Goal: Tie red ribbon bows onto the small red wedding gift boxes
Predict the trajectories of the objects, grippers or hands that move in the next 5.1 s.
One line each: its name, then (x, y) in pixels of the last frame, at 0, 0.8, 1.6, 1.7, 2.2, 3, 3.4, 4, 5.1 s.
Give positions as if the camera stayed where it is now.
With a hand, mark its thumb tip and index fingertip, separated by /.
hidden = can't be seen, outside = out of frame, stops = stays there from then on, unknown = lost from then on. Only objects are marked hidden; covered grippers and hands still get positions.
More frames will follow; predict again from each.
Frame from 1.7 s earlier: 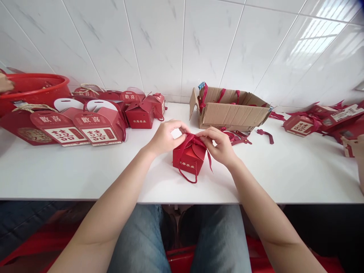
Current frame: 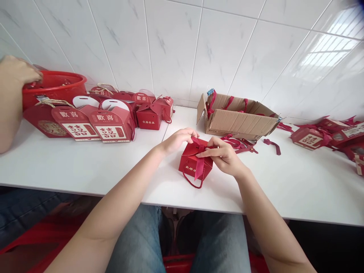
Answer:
red gift box with gold round emblem: (196, 162) (197, 163) (198, 162) (199, 162) (200, 162) (202, 159) (202, 158) (201, 157) (198, 154)
red satin ribbon bow: (200, 149) (201, 151) (203, 146) (203, 146) (205, 146) (206, 145) (206, 143) (204, 141) (202, 138)
left hand: (192, 139)/(195, 143) (201, 139)/(190, 143) (205, 142)/(188, 143) (206, 144)/(188, 145) (207, 147)/(188, 149) (204, 148)/(189, 152) (203, 153)/(212, 141) (198, 132)/(191, 139) (191, 129)/(195, 130)
right hand: (212, 151)/(197, 158) (210, 152)/(198, 163) (213, 147)/(209, 143) (213, 146)/(210, 142) (214, 145)/(213, 140) (217, 137)/(223, 136) (225, 127)/(220, 138) (220, 131)/(223, 140) (219, 135)/(217, 139)

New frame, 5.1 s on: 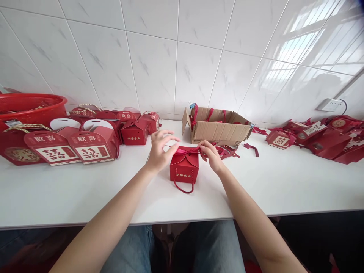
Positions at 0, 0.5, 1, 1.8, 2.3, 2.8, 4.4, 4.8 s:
red gift box with gold round emblem: (184, 166) (185, 166) (176, 158) (184, 144) (180, 143) (189, 151) (172, 147) (176, 150)
red satin ribbon bow: (187, 151) (186, 152) (178, 145) (187, 134) (183, 132) (189, 140) (171, 137) (178, 140)
left hand: (175, 144)/(179, 144) (173, 148)/(173, 148) (164, 144)/(164, 146) (180, 154)/(173, 141) (182, 157)/(169, 136) (181, 159)/(172, 139) (159, 137)/(156, 136) unknown
right hand: (201, 146)/(200, 150) (199, 159)/(194, 139) (184, 169)/(188, 147) (205, 146)/(199, 147) (206, 142)/(199, 143) (199, 144)/(197, 138) (207, 141)/(201, 144) unknown

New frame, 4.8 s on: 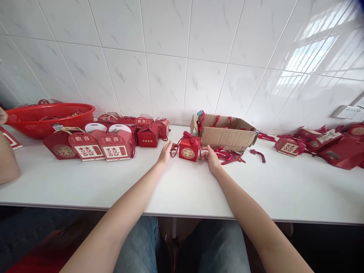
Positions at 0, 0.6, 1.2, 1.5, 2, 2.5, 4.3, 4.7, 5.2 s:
red gift box with gold round emblem: (184, 152) (189, 158) (193, 150) (192, 150) (235, 165) hidden (296, 147) stops
red satin ribbon bow: (185, 143) (193, 147) (193, 140) (193, 140) (239, 155) hidden (312, 147) stops
red gift box with double-happiness panel: (117, 144) (117, 144) (117, 144) (117, 144) (117, 144) (117, 144) (114, 145) (149, 143) (187, 148)

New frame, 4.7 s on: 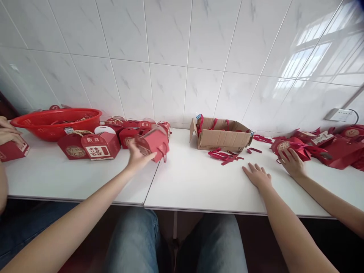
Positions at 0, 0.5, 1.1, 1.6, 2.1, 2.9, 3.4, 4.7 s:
red gift box with double-happiness panel: (153, 143) (188, 149) (188, 149) stops
long red satin ribbon: hidden hidden (216, 152) (223, 155) (202, 176) (202, 155) (201, 150) (225, 159)
left hand: (160, 156)/(146, 139) (174, 158)/(171, 142) (174, 156)/(172, 142) (177, 152)/(170, 139) (194, 174)/(195, 172) (184, 154)/(176, 163) (179, 155)/(172, 160) (189, 143)/(190, 139)
right hand: (244, 167)/(249, 163) (234, 158)/(230, 157) (209, 152)/(213, 153) (229, 142)/(220, 149) (194, 179)/(197, 181) (217, 152)/(216, 159) (235, 141)/(233, 146) (221, 144)/(222, 139)

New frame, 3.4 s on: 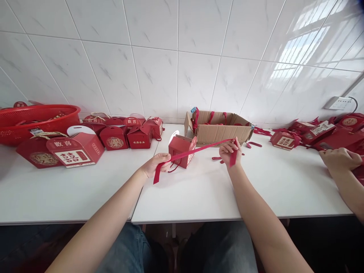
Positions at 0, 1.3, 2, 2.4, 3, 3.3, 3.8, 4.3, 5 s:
red gift box with double-happiness panel: (183, 150) (185, 151) (186, 157) stops
long red satin ribbon: (197, 149) (225, 158) (214, 162) (213, 163) (213, 165) (216, 165) (214, 166) stops
left hand: (172, 158)/(163, 164) (183, 141)/(184, 137) (184, 148)/(184, 149) stops
right hand: (235, 137)/(234, 142) (220, 141)/(221, 135) (219, 144)/(213, 150) (219, 144)/(213, 151) (220, 148)/(217, 155) (223, 146)/(219, 155) (221, 146)/(218, 152) (220, 145)/(215, 154) (216, 147)/(213, 155)

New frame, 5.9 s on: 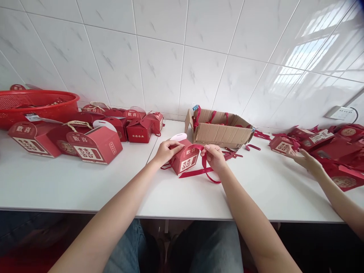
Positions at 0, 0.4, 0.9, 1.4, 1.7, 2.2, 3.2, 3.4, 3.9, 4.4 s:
red gift box with double-happiness panel: (184, 156) (185, 157) (183, 156) (186, 162) (187, 162) (193, 166) (200, 174) (196, 174) (202, 178) (202, 176)
long red satin ribbon: (205, 163) (202, 165) (198, 166) (199, 170) (199, 168) (205, 167) (212, 172) (213, 172) (219, 172) (217, 167)
left hand: (184, 146)/(185, 148) (184, 146)/(185, 148) (184, 147)/(185, 148) (188, 150)/(188, 151) (189, 150)/(189, 152) (196, 154)/(198, 154) (198, 161)/(201, 165) (188, 149)/(185, 163) (202, 146)/(197, 157) (190, 128)/(185, 137)
right hand: (206, 145)/(204, 154) (197, 148)/(201, 150) (194, 149)/(198, 156) (195, 151)/(196, 146) (198, 152)/(195, 149) (203, 144)/(206, 138) (201, 149)/(200, 147) (200, 150)/(198, 149) (199, 153)/(197, 151) (221, 136)/(217, 142)

